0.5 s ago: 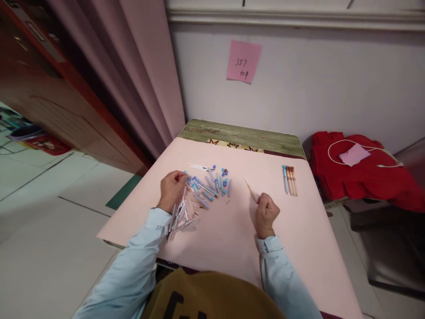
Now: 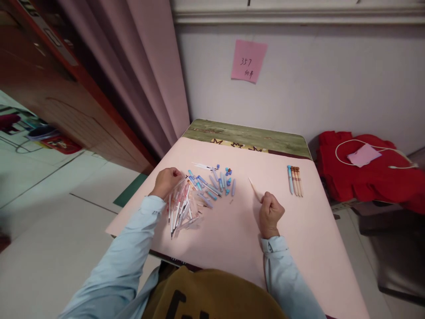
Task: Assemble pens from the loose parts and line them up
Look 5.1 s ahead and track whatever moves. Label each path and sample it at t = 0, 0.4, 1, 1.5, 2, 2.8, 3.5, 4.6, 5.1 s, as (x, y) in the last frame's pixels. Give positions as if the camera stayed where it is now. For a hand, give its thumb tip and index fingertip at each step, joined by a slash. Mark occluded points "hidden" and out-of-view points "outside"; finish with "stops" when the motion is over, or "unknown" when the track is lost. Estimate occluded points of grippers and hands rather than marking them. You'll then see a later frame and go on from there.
peach translucent pen barrel: hidden hidden (187, 181) (227, 192) (218, 190) (219, 222) (217, 225) (217, 226) (225, 216)
left hand: (181, 177)/(181, 178) (194, 187)/(189, 183) (192, 178)/(189, 176) (228, 187)/(222, 185) (218, 186)/(216, 190) (220, 222)/(221, 220) (219, 226)/(221, 224) (219, 229)/(220, 228) (225, 217)/(225, 217)
right hand: (268, 194)/(262, 205) (274, 193)/(266, 203) (270, 193)/(263, 204) (231, 200)/(232, 195) (241, 198)/(240, 195) (220, 194)/(221, 192) (228, 196)/(229, 196) (222, 184)/(221, 185) (225, 183)/(224, 184)

